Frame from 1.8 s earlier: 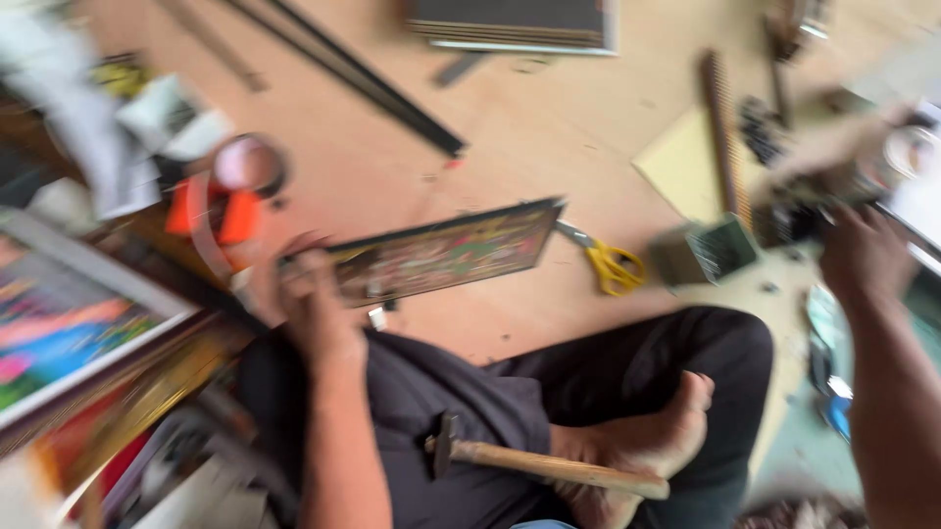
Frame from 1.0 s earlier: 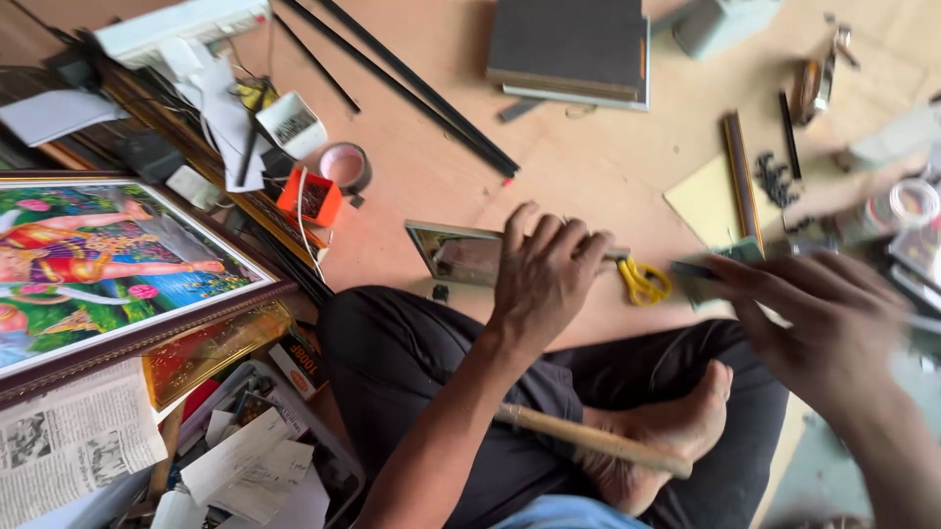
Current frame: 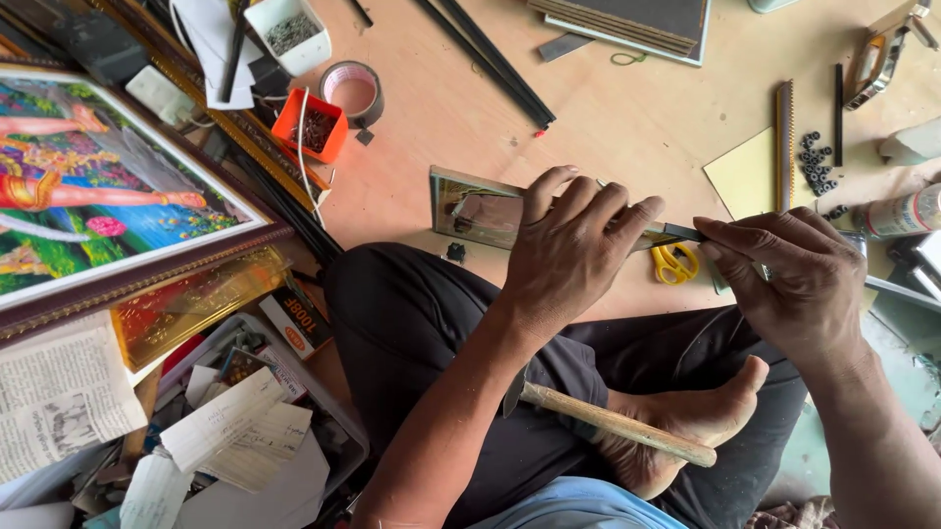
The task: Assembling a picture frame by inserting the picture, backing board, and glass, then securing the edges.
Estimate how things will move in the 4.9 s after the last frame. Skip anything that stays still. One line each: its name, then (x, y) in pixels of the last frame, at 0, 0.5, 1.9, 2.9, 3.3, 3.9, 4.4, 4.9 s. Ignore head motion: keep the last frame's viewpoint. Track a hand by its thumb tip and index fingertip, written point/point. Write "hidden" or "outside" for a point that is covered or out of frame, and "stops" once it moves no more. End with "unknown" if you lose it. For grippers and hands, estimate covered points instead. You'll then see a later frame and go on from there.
black-edged picture panel: (507, 216) (539, 227) (588, 227) (562, 209) (529, 208) (522, 200) (506, 200) (504, 201)
long black edging strip: (779, 256) (701, 234) (699, 226) (686, 201) (709, 214) (783, 213) (745, 204) (722, 210)
yellow-handled scissors: (672, 259) (672, 259) (672, 259) hidden hidden (672, 245) (667, 247) (684, 239)
left hand: (627, 224)/(653, 196) (427, 203)/(460, 127) (488, 170)/(499, 169) (474, 160)/(462, 157) (693, 179)/(735, 155) (683, 193)/(705, 180) (686, 190)/(681, 180) (679, 197)/(671, 187)
right hand: (705, 248)/(702, 223) (657, 228)/(659, 214) (701, 222)/(697, 217) (673, 198)/(676, 186) (675, 206)/(685, 195) (678, 258)/(683, 237) (675, 278)/(686, 261) (684, 262)/(665, 259)

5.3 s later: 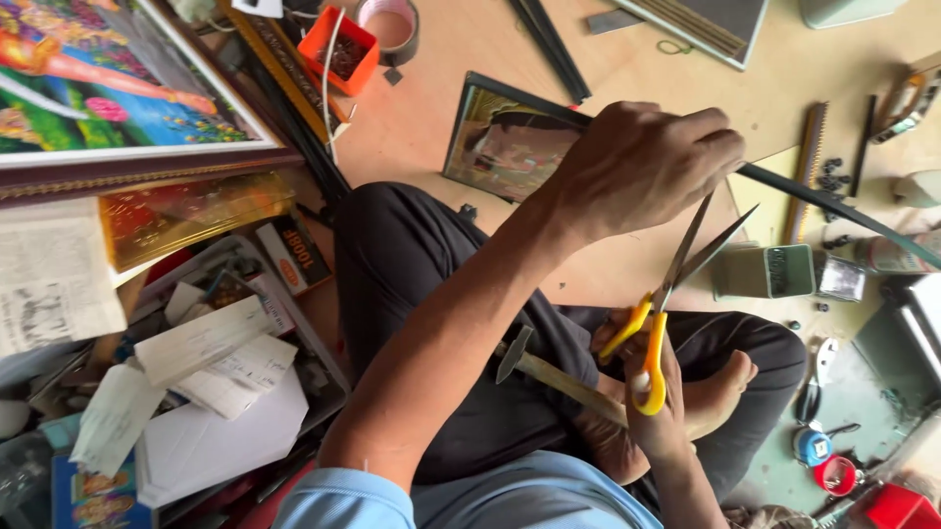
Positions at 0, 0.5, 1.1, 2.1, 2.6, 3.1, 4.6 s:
black-edged picture panel: (529, 150) (535, 142) (532, 141) (538, 161) (637, 182) (646, 180) (657, 180)
long black edging strip: (757, 173) (774, 184) hidden (869, 319) stops
yellow-handled scissors: (662, 298) (685, 231) (716, 240) (670, 257) stops
left hand: (733, 165)/(722, 157) (724, 172)/(724, 158) (725, 178)/(730, 169) (727, 181)/(772, 121) (636, 131)/(602, 121) (643, 158)/(615, 128) (636, 154)/(637, 135)
right hand: (637, 357)/(617, 316) (634, 296)/(639, 249) (670, 279)/(674, 258) (715, 188)/(720, 185) (731, 191)/(737, 180) (745, 200)/(754, 187) (818, 280)/(829, 280)

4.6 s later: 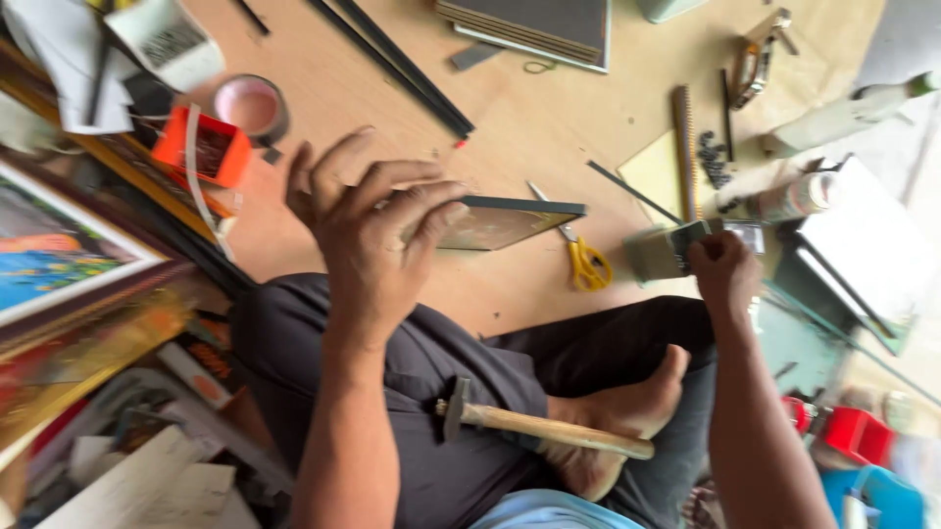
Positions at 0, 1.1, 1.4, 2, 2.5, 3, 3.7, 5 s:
black-edged picture panel: (493, 223) (466, 229) (447, 235) (438, 235) (412, 233) (425, 225) (456, 225) (453, 227)
wooden-handled hammer: (540, 428) (540, 428) (540, 428) (540, 428) (540, 428) (540, 428) (547, 391) (583, 237)
left hand: (468, 203)/(460, 188) (456, 203)/(447, 191) (444, 210)/(433, 197) (416, 192)/(419, 188) (429, 209)/(418, 199) (438, 216)/(429, 208) (450, 208)/(445, 206) (426, 217)/(436, 204)
right hand: (697, 244)/(706, 241) (701, 237)/(700, 236) (626, 204)/(621, 196) (474, 211)/(472, 194) (447, 203)/(446, 192) (463, 218)/(441, 196) (554, 413)/(542, 377) (608, 271)/(589, 234)

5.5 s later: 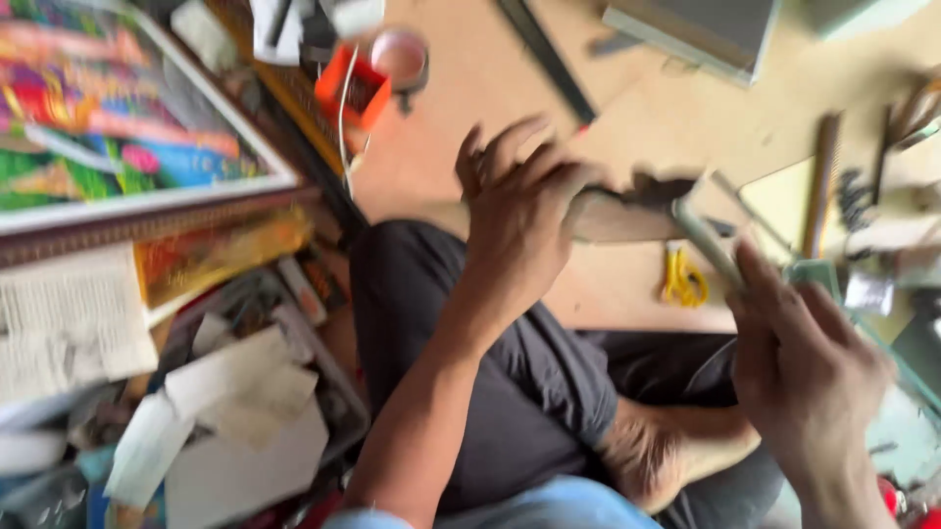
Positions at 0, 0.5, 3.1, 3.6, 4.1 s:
black-edged picture panel: (617, 217) (606, 192) hidden hidden hidden
wooden-handled hammer: (728, 264) (634, 468) (587, 452) stops
white-bordered picture board with gray back: (703, 22) (703, 22) (703, 22) outside (693, 56)
left hand: (589, 194)/(605, 185) (561, 172)/(517, 97) (540, 192)/(520, 181) (533, 190)/(514, 186) (531, 125)/(474, 106)
right hand: (758, 316)/(755, 263) (650, 496)/(664, 450) (691, 76)/(720, 45) (662, 49)/(671, 26) (738, 125)/(743, 119)

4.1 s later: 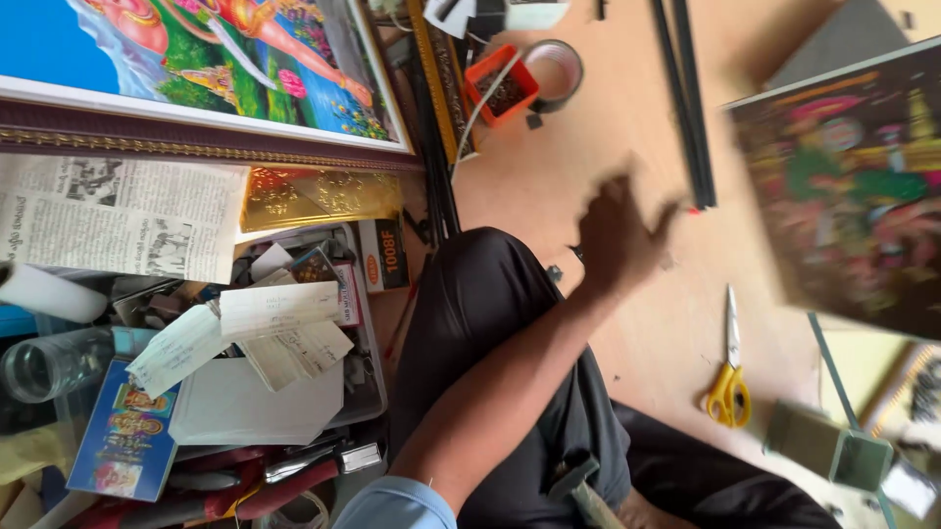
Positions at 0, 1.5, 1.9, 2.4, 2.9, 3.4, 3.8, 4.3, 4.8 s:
white-bordered picture board with gray back: (853, 198) (582, 233) (593, 249) (590, 234) (569, 258) (583, 226) (674, 289) (664, 355) (659, 319)
brown checked cloth rag: hidden hidden (797, 491) (608, 233) (680, 264) (636, 372) (884, 483) (839, 413) (812, 511)
left hand: (681, 205)/(629, 162) (599, 265)/(585, 266) (598, 251)/(606, 229) (539, 215)/(579, 205) (595, 234)/(593, 195) (603, 227)/(611, 204) (689, 328)/(700, 301) (766, 354)/(767, 344) (645, 246)/(645, 252)

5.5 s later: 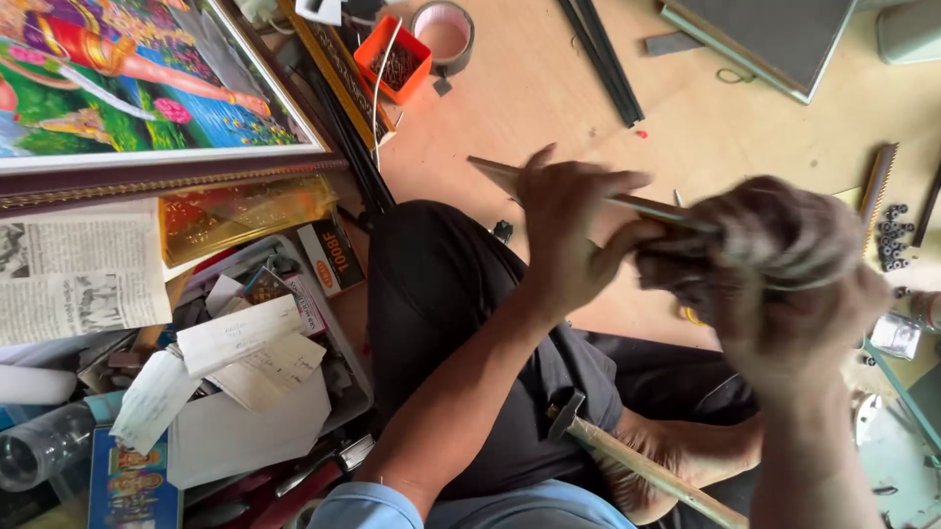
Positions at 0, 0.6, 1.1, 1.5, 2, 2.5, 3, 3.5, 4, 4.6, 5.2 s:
white-bordered picture board with gray back: (625, 209) (622, 222) (548, 206) (581, 183) (524, 230) (531, 247) (544, 231) (589, 227) (598, 244) (623, 284) (663, 217)
brown checked cloth rag: (757, 242) (723, 287) (733, 297) (761, 315) (693, 304) (522, 165) (607, 211) (634, 247) (681, 313) (685, 243) hidden
left hand: (660, 221)/(635, 180) (651, 245)/(614, 213) (706, 276)/(697, 242) (724, 232)/(707, 214) (416, 126)/(430, 153) (437, 119)/(446, 136) (449, 101)/(456, 138) (445, 108)/(454, 149) (497, 135)/(497, 134) (624, 224)/(607, 214) (575, 143)/(553, 153)
right hand: (729, 226)/(746, 205) (704, 287)/(730, 261) (698, 284)/(720, 271) (714, 318)/(735, 310) (669, 328)/(677, 294) (516, 180)/(517, 165) (597, 221)/(603, 204) (580, 409)/(586, 370) (666, 330)/(684, 296) (662, 255)/(701, 219) outside

